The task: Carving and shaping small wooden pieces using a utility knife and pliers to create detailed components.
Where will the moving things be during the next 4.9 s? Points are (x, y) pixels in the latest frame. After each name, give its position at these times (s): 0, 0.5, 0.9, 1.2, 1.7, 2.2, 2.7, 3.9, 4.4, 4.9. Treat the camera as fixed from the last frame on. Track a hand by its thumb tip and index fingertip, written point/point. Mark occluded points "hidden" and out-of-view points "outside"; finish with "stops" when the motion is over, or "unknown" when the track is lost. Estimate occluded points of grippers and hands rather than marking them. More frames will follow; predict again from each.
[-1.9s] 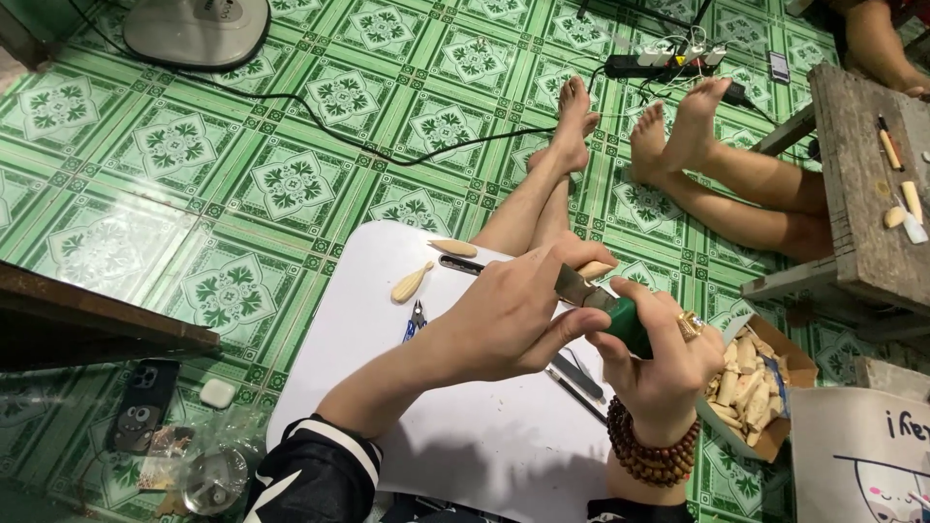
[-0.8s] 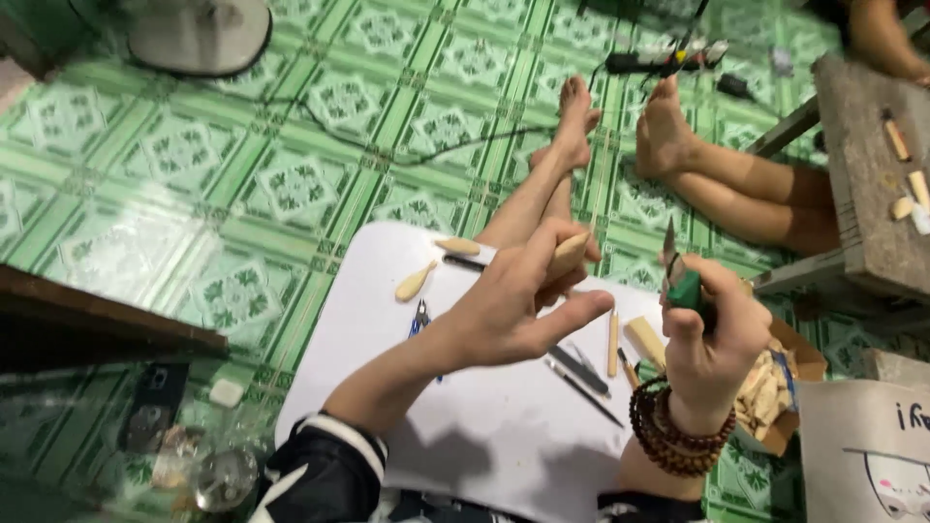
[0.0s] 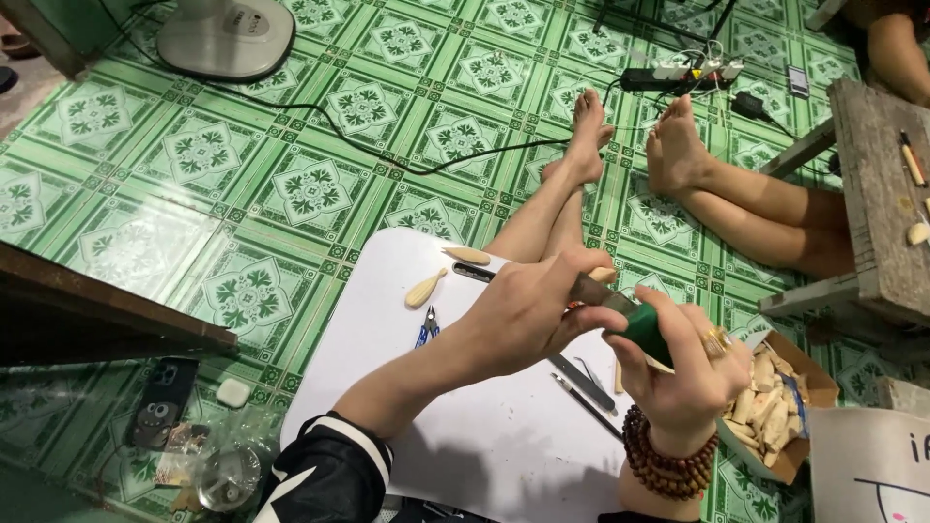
green utility knife: (636, 318) (671, 315) (633, 321) (636, 315) (669, 316) (630, 321) (679, 309) (617, 300) (632, 296) (614, 313)
plump almond-shaped wooden piece: (597, 275) (589, 273) (599, 276) (599, 274) (578, 287) (581, 286) (574, 268) (587, 263) (573, 273) (598, 274)
left hand: (618, 325)/(603, 268) (620, 336)/(619, 279) (616, 330)/(612, 263) (615, 320)/(611, 269) (607, 328)/(599, 294) (604, 335)/(586, 298) (591, 285)/(595, 282) (604, 305)/(591, 279) (604, 298)/(576, 284) (618, 330)/(614, 251)
right hand: (608, 318)/(642, 287) (647, 336)/(663, 299) (603, 332)/(629, 301) (609, 317)/(638, 289) (638, 329)/(665, 293) (604, 329)/(633, 292) (656, 320)/(680, 281) (591, 329)/(619, 275) (602, 322)/(639, 272) (594, 345)/(613, 290)

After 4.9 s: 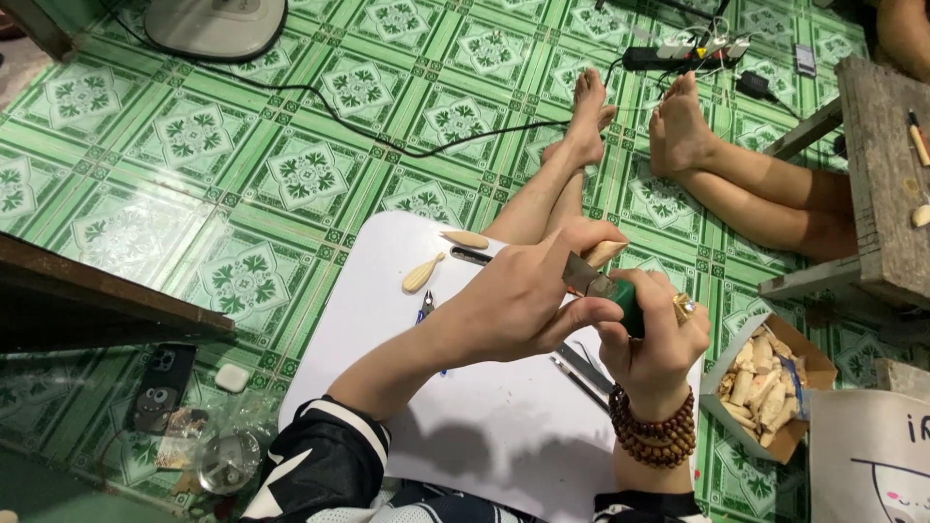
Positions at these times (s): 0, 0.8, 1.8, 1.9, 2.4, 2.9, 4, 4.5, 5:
green utility knife: (616, 295) (616, 279) (621, 273) (619, 274) (622, 274) (626, 273) (624, 288) (625, 278) (644, 295)
plump almond-shaped wooden piece: (600, 254) (591, 240) (596, 232) (597, 231) hidden hidden (596, 244) (594, 241) (585, 249)
left hand: (620, 312)/(618, 230) (614, 292)/(591, 243) (615, 274)/(593, 239) (624, 284)/(595, 236) (609, 279)/(591, 239) (613, 278)/(601, 236) (610, 302)/(599, 236) (604, 288)/(595, 241) (621, 305)/(610, 237)
right hand: (595, 327)/(615, 271) (581, 289)/(629, 260) (584, 277)/(633, 251) (580, 281)/(625, 255) (592, 277)/(636, 251) (595, 275)/(640, 251) (596, 308)/(616, 271) (594, 281)/(633, 253) (617, 307)/(646, 270)

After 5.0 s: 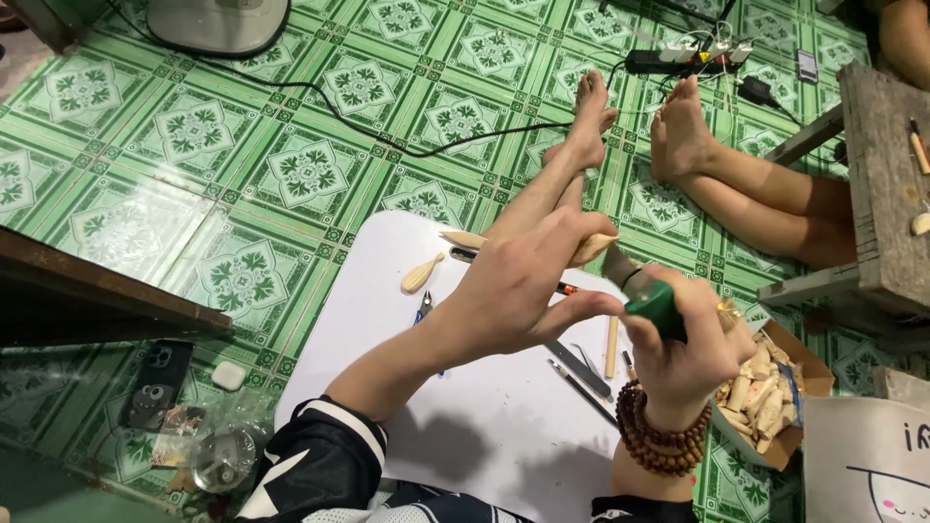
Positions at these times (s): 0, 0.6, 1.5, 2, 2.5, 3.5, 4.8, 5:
green utility knife: (647, 296) (636, 292) (639, 306) (681, 287) (630, 294) (701, 276) (624, 301) (620, 296)
plump almond-shaped wooden piece: (590, 248) (599, 256) (610, 266) (589, 265) (593, 248) (593, 254) (590, 263) (596, 264)
left hand: (626, 305)/(615, 237) (633, 290)/(594, 263) (611, 302)/(623, 249) (608, 283)/(606, 251) (572, 288)/(625, 234) (625, 282)/(605, 249) (592, 280)/(601, 235) (589, 283)/(606, 239)
right hand: (619, 308)/(649, 272) (609, 291)/(656, 267) (608, 320)/(653, 279) (655, 288)/(692, 265) (606, 303)/(632, 270) (681, 287)/(708, 256) (617, 339)/(595, 300) (615, 330)/(591, 295)

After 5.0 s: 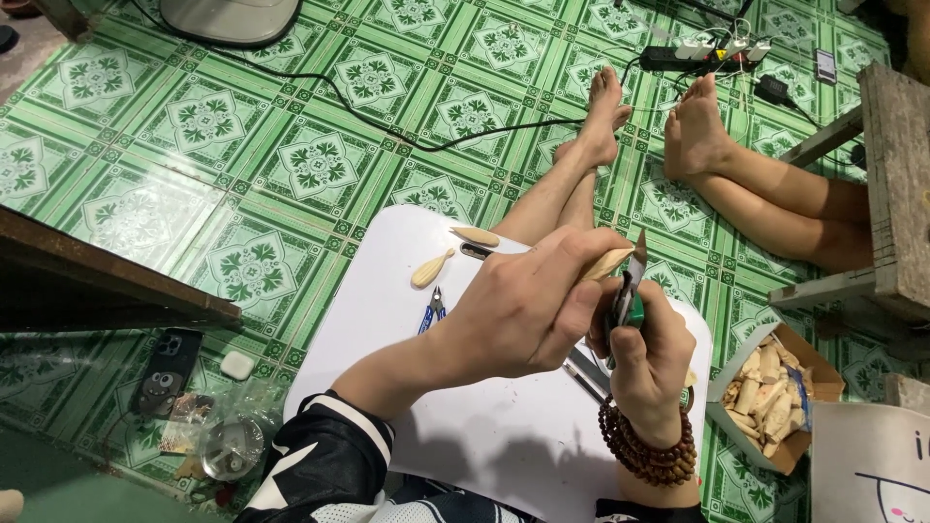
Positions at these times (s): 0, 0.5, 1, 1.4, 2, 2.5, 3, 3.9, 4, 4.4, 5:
green utility knife: (629, 296) (626, 286) (635, 282) (651, 283) (660, 291) (666, 293) (693, 321) (745, 301) (744, 300) (764, 293) (784, 292)
plump almond-shaped wooden piece: (606, 263) (602, 249) (599, 236) (574, 235) (579, 252) (589, 265) (614, 306) (599, 250) (597, 246) (618, 272) (495, 331)
left hand: (599, 282)/(617, 238) (585, 262)/(621, 228) (585, 255)/(642, 223) (592, 272)/(578, 208) (609, 281)/(600, 248) (618, 295)/(626, 268) (602, 321)/(608, 292) (606, 257)/(606, 221) (602, 257)/(604, 227) (629, 284)/(638, 270) (495, 320)/(514, 314)
right hand: (624, 330)/(599, 295) (626, 320)/(588, 297) (635, 310)/(596, 286) (626, 312)/(612, 278) (615, 317)/(623, 285) (617, 310)/(623, 294) (644, 332)/(646, 301) (696, 304)/(710, 260) (695, 304)/(709, 261) (722, 295)/(732, 255) (738, 279)/(751, 241)

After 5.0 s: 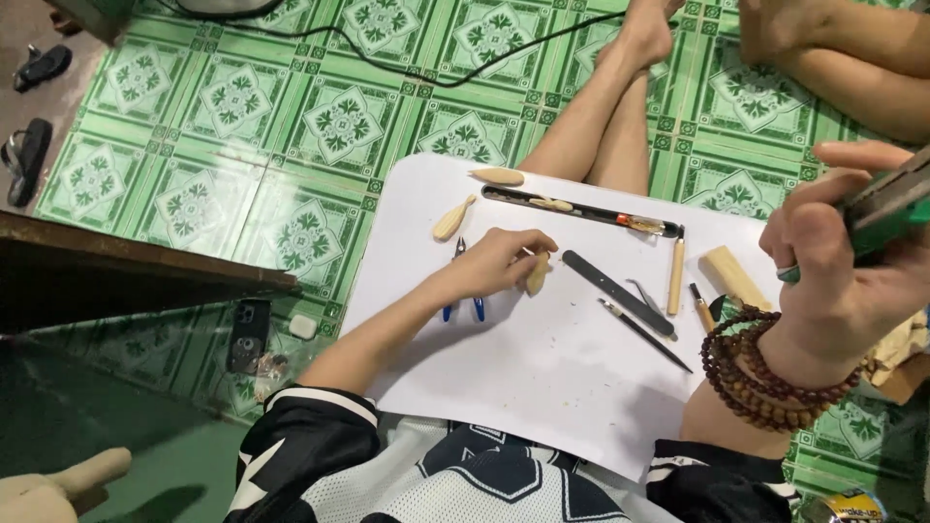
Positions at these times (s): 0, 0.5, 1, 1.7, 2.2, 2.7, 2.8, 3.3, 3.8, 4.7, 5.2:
green utility knife: (886, 211) (640, 238) (562, 337) (584, 345) stops
slender pointed wooden piece: (497, 176) (516, 117) (543, 128) (664, 234) (702, 249) (812, 228) (804, 236) (770, 239) (787, 233) (787, 233) (850, 212)
teardrop wooden piece with knob: (450, 221) (450, 221) (450, 221) (450, 221) (450, 221) (450, 221) (450, 221) (450, 221) (469, 209) stops
left hand: (531, 262)/(552, 254) (518, 143)/(517, 104) (548, 155)/(558, 140) (654, 264)/(658, 224) (649, 254)/(663, 230) (549, 228)/(558, 224) (513, 221)/(520, 216) (435, 207)/(438, 200) (469, 226)/(459, 203) (470, 217)/(461, 193) (472, 219)/(463, 194)
right hand: (812, 201)/(837, 149) (617, 253)/(612, 204) (563, 343)/(552, 312) (682, 294)/(714, 221) (710, 278)/(721, 247) (815, 245)/(834, 227) (809, 253)/(828, 233) (793, 257)/(800, 235) (792, 327)/(786, 324) (833, 288)/(843, 269) (860, 226)/(858, 220)

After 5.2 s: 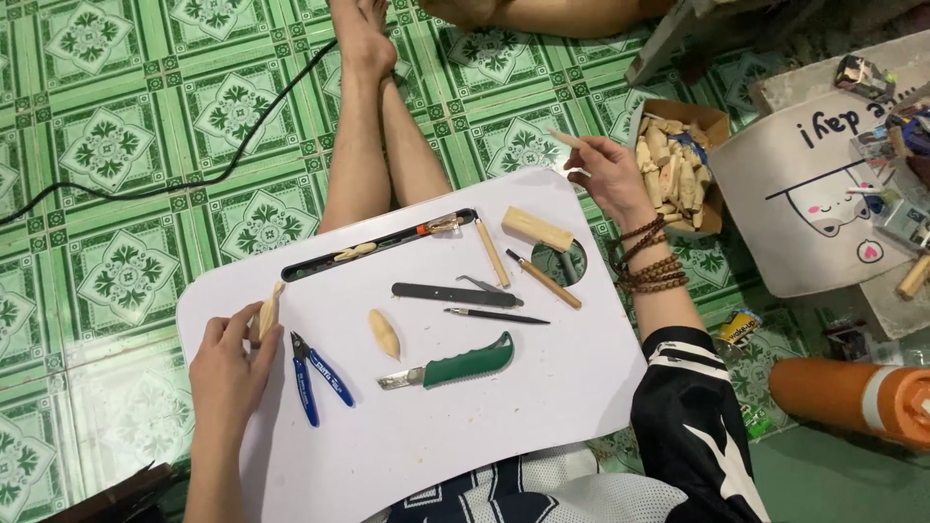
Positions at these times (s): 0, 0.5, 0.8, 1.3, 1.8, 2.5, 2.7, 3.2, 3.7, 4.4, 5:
slender pointed wooden piece: (568, 141) (652, 76) (671, 73) (643, 87) (560, 148) (529, 182) (527, 186) (523, 194) (520, 180) (520, 111) (492, 136)
teardrop wooden piece with knob: (267, 315) (270, 307) (270, 309) (272, 311) (273, 308) (267, 313) (273, 304) (313, 275) (339, 243) (319, 202) (379, 131)
left hand: (277, 328)/(257, 308) (276, 326)/(259, 302) (273, 328)/(258, 306) (274, 327)/(260, 306) (276, 326)/(262, 304) (276, 323)/(259, 307) (291, 320)/(268, 308) (313, 280)/(315, 278) (350, 253)/(345, 243) (353, 209)/(351, 191) (431, 155)/(427, 120)
right hand: (581, 148)/(578, 143) (660, 88)/(644, 83) (679, 89)/(660, 80) (647, 102)/(643, 81) (575, 162)/(573, 137) (548, 193)/(543, 160) (550, 190)/(547, 156) (533, 209)/(528, 183) (532, 193)/(531, 176) (540, 136)/(524, 124) (521, 157)/(516, 124)

